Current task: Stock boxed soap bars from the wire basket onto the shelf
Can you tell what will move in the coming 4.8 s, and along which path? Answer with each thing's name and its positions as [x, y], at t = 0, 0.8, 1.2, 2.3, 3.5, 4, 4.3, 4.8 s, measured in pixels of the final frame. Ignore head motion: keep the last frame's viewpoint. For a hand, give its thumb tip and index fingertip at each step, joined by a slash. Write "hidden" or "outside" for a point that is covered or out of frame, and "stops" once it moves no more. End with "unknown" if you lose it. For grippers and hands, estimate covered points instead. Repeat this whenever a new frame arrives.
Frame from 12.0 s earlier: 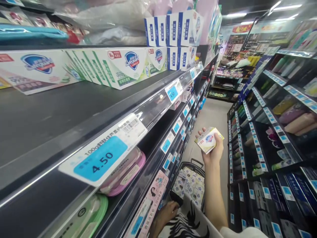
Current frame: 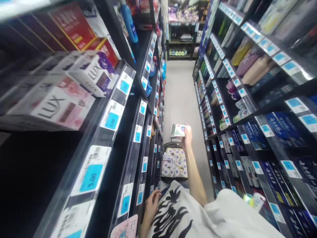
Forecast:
white and green boxed soap: [180, 130] [166, 143] [162, 156] [270, 192] hidden hidden hidden outside
left hand: [159, 193]/[160, 192] [162, 195]/[165, 192] [163, 198]/[166, 194] [195, 200]/[195, 195] unknown
right hand: [184, 128]/[184, 126] [186, 142]/[181, 130] [190, 157]/[178, 141] outside/[280, 167] unknown

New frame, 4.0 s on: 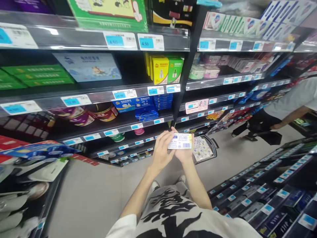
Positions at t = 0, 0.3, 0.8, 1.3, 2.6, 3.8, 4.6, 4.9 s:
white and green boxed soap: [180, 141] [186, 138] [214, 134] [229, 131] hidden [262, 31] [261, 35] [264, 33]
left hand: [175, 145]/[175, 133] [188, 142]/[184, 128] [218, 139]/[205, 125] [225, 132]/[224, 121] unknown
right hand: [192, 132]/[173, 128] [199, 130]/[188, 124] [226, 130]/[218, 127] [235, 135]/[238, 130] unknown

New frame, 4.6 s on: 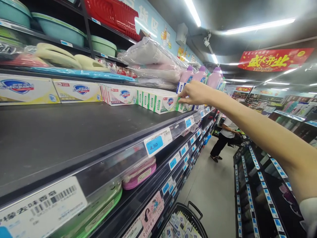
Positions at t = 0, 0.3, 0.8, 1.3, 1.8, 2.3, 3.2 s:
right hand: [178, 101]/[180, 99] [182, 96]/[181, 93] [189, 222]/[182, 221] outside outside outside unknown

